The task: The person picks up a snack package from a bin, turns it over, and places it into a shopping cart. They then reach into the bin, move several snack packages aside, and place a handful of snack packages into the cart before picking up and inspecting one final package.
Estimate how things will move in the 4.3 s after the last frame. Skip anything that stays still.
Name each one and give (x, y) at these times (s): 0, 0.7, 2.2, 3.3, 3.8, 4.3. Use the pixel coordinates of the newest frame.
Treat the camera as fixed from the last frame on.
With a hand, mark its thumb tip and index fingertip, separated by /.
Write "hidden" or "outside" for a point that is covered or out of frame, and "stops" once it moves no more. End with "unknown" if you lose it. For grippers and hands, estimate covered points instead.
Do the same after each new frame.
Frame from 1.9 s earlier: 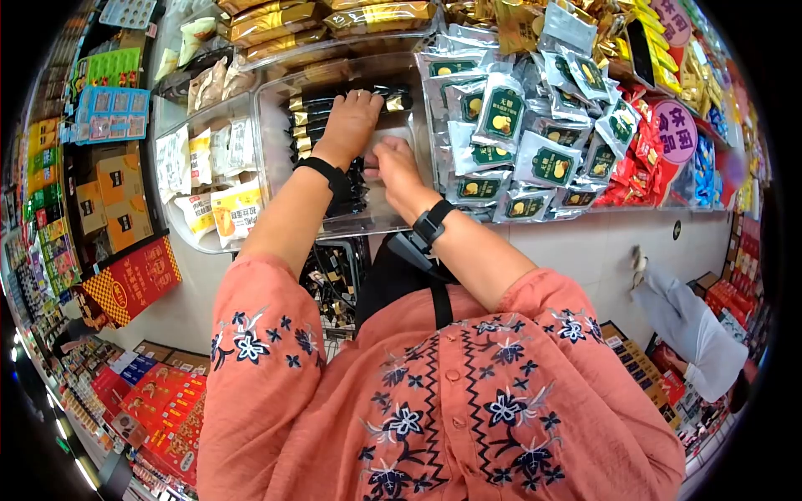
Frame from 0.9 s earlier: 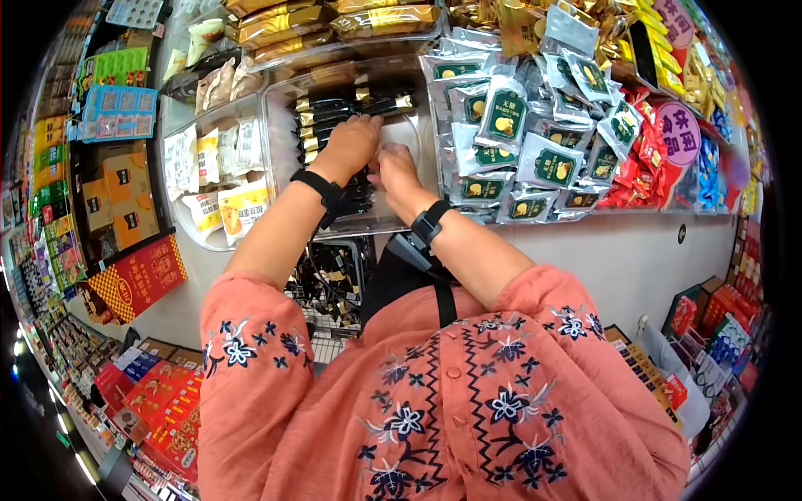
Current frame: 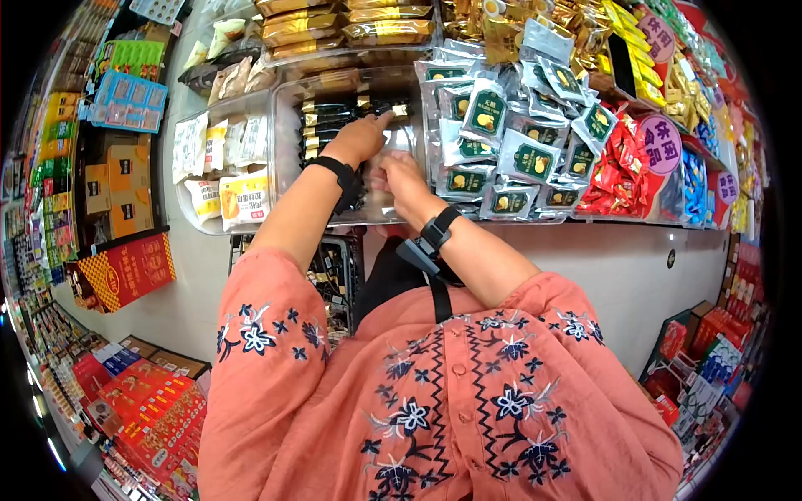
black and gold snack package: hidden hidden (308, 299) (345, 292) (350, 283) (382, 246)
left hand: (383, 135)/(389, 111) (273, 290)/(277, 289) (299, 291)/(305, 285) (326, 290)/(326, 267) (342, 280)/(342, 259) (349, 225)/(356, 190)
right hand: (382, 160)/(380, 155) (365, 198)/(355, 203) (360, 231)/(356, 235) (354, 235)/(352, 234) (352, 238)/(346, 235) (361, 219)/(351, 199)

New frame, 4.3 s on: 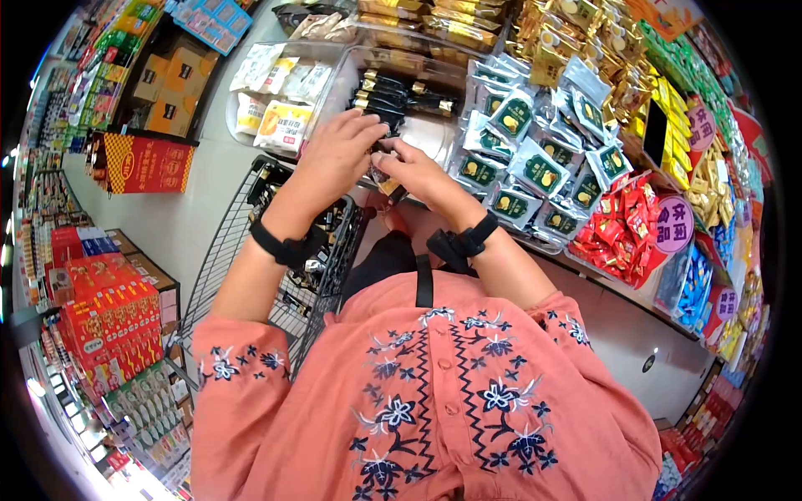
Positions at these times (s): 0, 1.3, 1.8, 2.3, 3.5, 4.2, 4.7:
black and gold snack package: (430, 103) (430, 103) (430, 103) (430, 103) (427, 87) (400, 90) (406, 108)
black and gold snack package: (386, 169) (419, 108) (420, 130) (435, 129) (368, 93) stops
left hand: (365, 156)/(383, 127) (414, 116)/(406, 109) (418, 123)/(412, 114) (432, 141)/(423, 123) (429, 97)/(429, 79) (377, 83)/(383, 87) (386, 113)/(390, 95)
right hand: (378, 158)/(375, 146) (407, 130)/(424, 117) (403, 147)/(412, 140) (412, 166)/(415, 155) (413, 136)/(415, 131) (411, 95)/(413, 95) (408, 119)/(415, 114)

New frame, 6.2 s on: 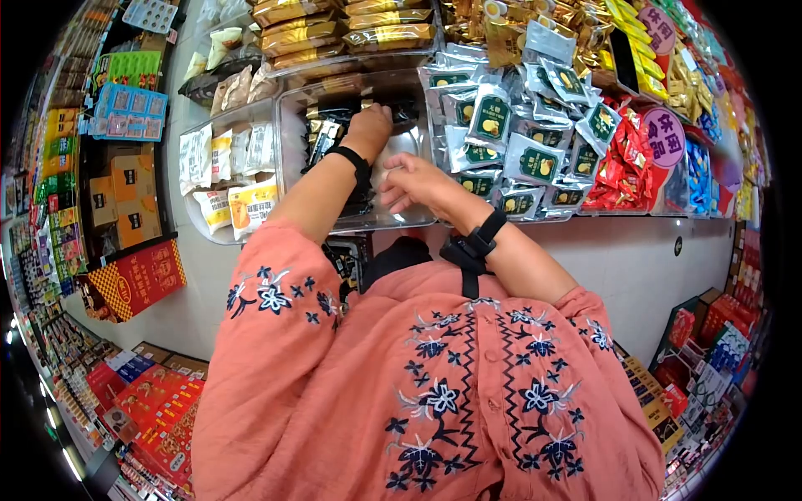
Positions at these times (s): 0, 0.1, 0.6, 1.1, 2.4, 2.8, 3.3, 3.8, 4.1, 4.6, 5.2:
black and gold snack package: (322, 142) (322, 142) hidden hidden (325, 135) (346, 146) (348, 150) (352, 149) (359, 161) (372, 179) (392, 124)
left hand: (381, 122)/(381, 115) (375, 125)/(375, 118) (372, 132)/(366, 115) (376, 128)/(372, 113) (337, 150)/(313, 136) (338, 135)/(339, 131) (337, 135)/(351, 136) (348, 133)/(362, 137) (344, 151)/(338, 130) (360, 191)/(367, 173) (381, 135)/(385, 116)
right hand: (385, 175)/(384, 170) (386, 175)/(385, 168) (384, 172)/(384, 167) (381, 171)/(380, 167) (368, 171)/(368, 175) (364, 147)/(364, 149) (366, 141)/(366, 141) (361, 150)/(363, 148) (362, 172)/(367, 167) (376, 192)/(379, 175) (376, 184)/(376, 179)

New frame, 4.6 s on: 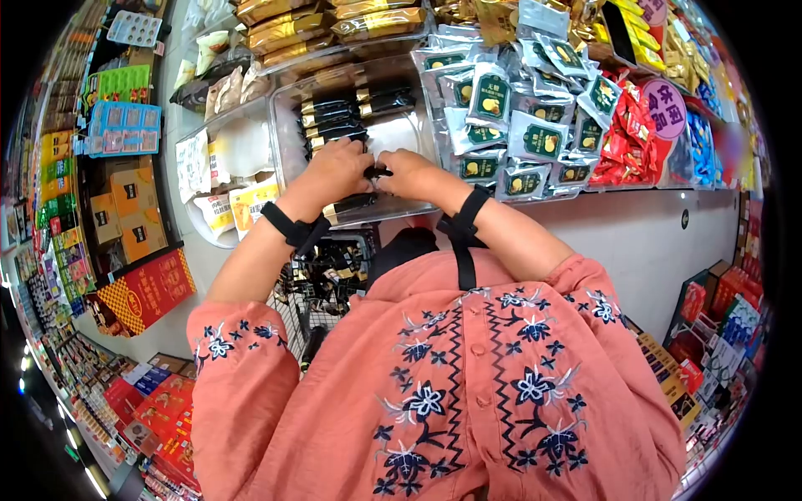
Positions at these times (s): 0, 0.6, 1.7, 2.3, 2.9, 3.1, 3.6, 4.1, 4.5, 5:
black and gold snack package: (373, 169) (388, 112) (390, 112) (388, 105) (388, 112) stops
left hand: (362, 182)/(368, 163) (379, 124)/(382, 104) (372, 123)/(369, 110) (403, 113)/(405, 106) (397, 136)/(394, 128) (397, 132)/(394, 124) (263, 272)/(258, 264) (309, 294)/(296, 297) (306, 283)/(288, 280) (316, 290)/(309, 294)
right hand: (379, 182)/(380, 165) (378, 173)/(378, 168) (382, 175)/(384, 170) (380, 176)/(384, 174) (378, 176)/(381, 176) (378, 182)/(380, 180) (362, 209)/(358, 207) (347, 235)/(346, 233) (339, 232)/(339, 228) (331, 240)/(333, 237)

